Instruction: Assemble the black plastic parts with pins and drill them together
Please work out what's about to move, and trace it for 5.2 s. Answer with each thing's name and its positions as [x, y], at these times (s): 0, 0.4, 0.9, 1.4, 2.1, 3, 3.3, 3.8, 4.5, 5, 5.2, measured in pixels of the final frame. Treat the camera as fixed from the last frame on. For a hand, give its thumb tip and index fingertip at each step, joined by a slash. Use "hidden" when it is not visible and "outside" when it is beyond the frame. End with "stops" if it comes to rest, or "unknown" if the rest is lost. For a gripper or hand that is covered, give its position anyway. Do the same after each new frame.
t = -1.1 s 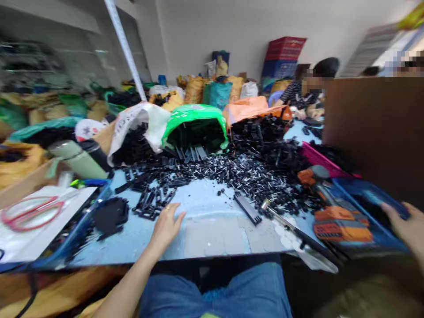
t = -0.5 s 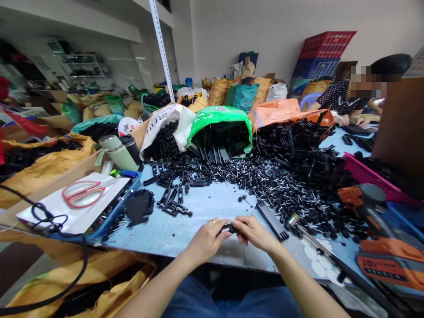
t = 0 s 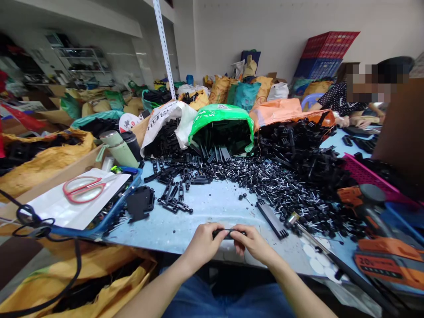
black ribbed plastic base: [272, 219] [272, 219] [272, 219] [264, 213] [242, 226] [235, 233] [224, 227] [223, 229] stops
black ball-joint arm: [224, 233] [220, 241] [215, 237] [220, 213] [232, 216] hidden hidden [239, 244] [235, 240] [228, 239] [226, 238]
black forked plastic link: hidden hidden hidden hidden hidden hidden [301, 175] [255, 244] [255, 246] stops
left hand: [227, 232]/[229, 234] [222, 237]/[225, 244] [221, 239]/[222, 231] [223, 215]/[222, 204] [232, 218]/[234, 204] [227, 228]/[240, 224] [233, 234]/[232, 212] [240, 222]/[240, 211] [247, 256]/[241, 228] [246, 263]/[240, 231] [244, 253]/[239, 231]
right hand: [229, 233]/[230, 241] [228, 238]/[226, 248] [226, 235]/[223, 244] [260, 207]/[259, 200] [240, 224]/[238, 205] [289, 165]/[300, 158] [297, 174]/[295, 171] [257, 251]/[253, 242] [250, 250]/[256, 246] [249, 254]/[255, 252] [250, 249]/[255, 247]

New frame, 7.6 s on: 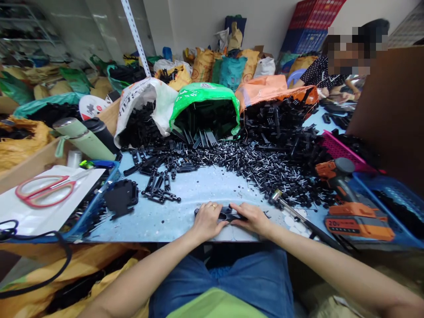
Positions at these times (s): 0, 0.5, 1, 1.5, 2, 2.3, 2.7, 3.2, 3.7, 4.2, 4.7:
black ribbed plastic base: [213, 212] [219, 212] [227, 215] [197, 174] [193, 182] stops
black ball-joint arm: [210, 225] [214, 228] [204, 193] [196, 168] [185, 180] stops
black forked plastic link: [244, 216] [241, 217] [237, 211] [203, 170] [198, 176] stops
black ribbed plastic base: hidden hidden hidden [209, 138] [218, 210] [219, 200] [226, 209] [228, 227] [228, 218] [229, 215] [227, 214]
black ball-joint arm: hidden hidden hidden hidden [182, 172] [192, 181] [211, 199] [192, 199] [209, 209] [215, 209] [214, 203]
left hand: [227, 223]/[223, 210] [221, 219]/[218, 210] [217, 222]/[223, 198] [182, 169]/[183, 167] [181, 176]/[183, 177] [199, 207]/[205, 204] [213, 203]/[216, 192] [194, 200]/[196, 191] [210, 211]/[212, 199] [213, 214]/[219, 204] [211, 198]/[218, 195]
right hand: [234, 224]/[230, 206] [236, 220]/[243, 211] [216, 186]/[211, 179] [211, 144]/[213, 140] [222, 222]/[217, 202] [217, 204]/[214, 194] [222, 202]/[217, 190] [228, 218]/[219, 214] [224, 204]/[221, 193] [225, 213]/[216, 200] [225, 207]/[221, 191]

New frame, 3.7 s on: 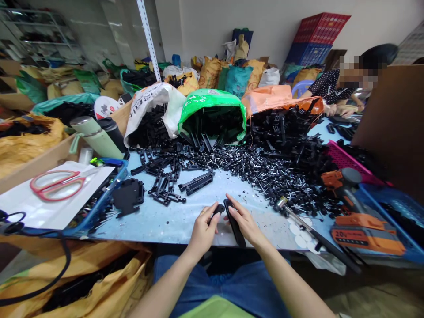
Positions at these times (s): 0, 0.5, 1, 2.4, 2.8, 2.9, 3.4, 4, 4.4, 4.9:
black ribbed plastic base: [235, 223] [236, 219] [235, 218] hidden [297, 199] [258, 210] [231, 227] [228, 221] [235, 216] [233, 211]
black ball-joint arm: hidden hidden hidden hidden [177, 197] [192, 201] [212, 227] [203, 205] [220, 203] [220, 203]
left hand: [217, 214]/[219, 203] [220, 217]/[226, 208] [220, 201]/[226, 199] [190, 204]/[188, 195] [177, 202]/[182, 195] [190, 206]/[195, 201] [218, 236]/[211, 240] [207, 196]/[203, 187] [220, 207]/[222, 198] [217, 206]/[224, 195]
right hand: [232, 208]/[228, 197] [233, 217]/[223, 203] [232, 211]/[229, 195] unknown

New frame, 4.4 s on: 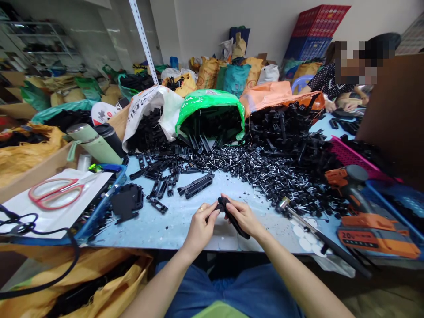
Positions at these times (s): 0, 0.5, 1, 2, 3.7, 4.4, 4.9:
black ribbed plastic base: [235, 219] [232, 214] [226, 220] [215, 220] [221, 218] [204, 223] [204, 225]
black ball-joint arm: [218, 207] [218, 207] [217, 205] [212, 240] hidden hidden hidden
black forked plastic link: hidden hidden hidden [271, 144] [242, 233] [236, 231] [235, 227]
left hand: [218, 211]/[220, 201] [215, 210]/[222, 198] [214, 211]/[217, 199] [217, 223]/[221, 211] [224, 221]/[223, 214] [232, 241]/[224, 217] [229, 232]/[222, 221]
right hand: [227, 205]/[220, 196] [223, 219]/[220, 199] [220, 212]/[218, 195] [268, 152]/[267, 144] [247, 238]/[251, 231] [235, 236]/[236, 230] [234, 230]/[236, 226]

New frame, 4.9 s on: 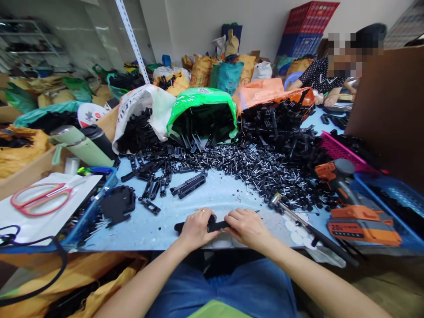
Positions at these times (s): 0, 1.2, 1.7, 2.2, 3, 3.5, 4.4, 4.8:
black ribbed plastic base: [195, 223] [218, 217] [219, 217] [217, 218] [218, 219] [218, 218] [216, 218] [223, 220]
black ball-joint arm: hidden [212, 230] [211, 231] [210, 231] hidden hidden [205, 228] [206, 243]
black forked plastic link: [227, 224] [251, 226] [251, 226] [251, 226] [253, 228] [250, 225] [255, 231] [249, 231]
left hand: [221, 230]/[214, 219] [201, 187]/[206, 185] [202, 216]/[207, 210] [202, 219]/[207, 212] [239, 237]/[232, 216] [237, 233]/[231, 216] [210, 231]/[206, 238] [230, 231]/[226, 216]
right hand: [225, 227]/[228, 223] [246, 167]/[244, 163] [243, 204]/[239, 202] [241, 214]/[238, 217] [243, 231]/[239, 214] [243, 231]/[236, 217] [203, 225]/[197, 213] [247, 235]/[259, 232]

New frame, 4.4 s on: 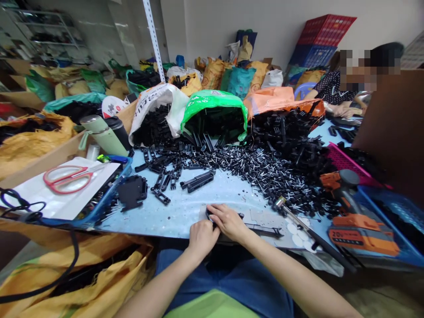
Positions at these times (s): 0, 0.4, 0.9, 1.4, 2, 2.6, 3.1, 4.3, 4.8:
black ribbed plastic base: [200, 184] [200, 184] [200, 184] [205, 181] [211, 173] stops
black ball-joint arm: [193, 181] [193, 181] [193, 181] [201, 178] [207, 170] stops
black forked plastic link: [204, 178] [204, 178] [204, 178] [209, 178] [216, 171] stops
black ribbed plastic base: [225, 215] [231, 217] [227, 265] [204, 209] [211, 184] stops
black ball-joint arm: [213, 223] [215, 235] [220, 262] [196, 205] [206, 179] stops
black forked plastic link: [261, 230] [255, 230] [241, 257] [212, 205] [216, 180] stops
black ribbed plastic base: hidden hidden hidden hidden [209, 142] [235, 208] [233, 208] [229, 206] [223, 214]
black ball-joint arm: hidden hidden hidden hidden [161, 168] [193, 187] [212, 203] [219, 198] [217, 217]
left hand: [217, 226]/[213, 233] [237, 228]/[233, 214] [210, 241]/[225, 259] [206, 217]/[212, 208] [171, 168]/[167, 167] [196, 190]/[197, 185] [214, 204]/[214, 195] [218, 204]/[221, 190] [218, 216]/[229, 208]
right hand: [213, 219]/[207, 208] [253, 233]/[264, 232] [241, 245]/[222, 248] [211, 180]/[209, 175] [208, 147]/[213, 139] [238, 211]/[237, 198] [228, 201]/[224, 191] [225, 210]/[225, 191] [285, 160]/[293, 155]

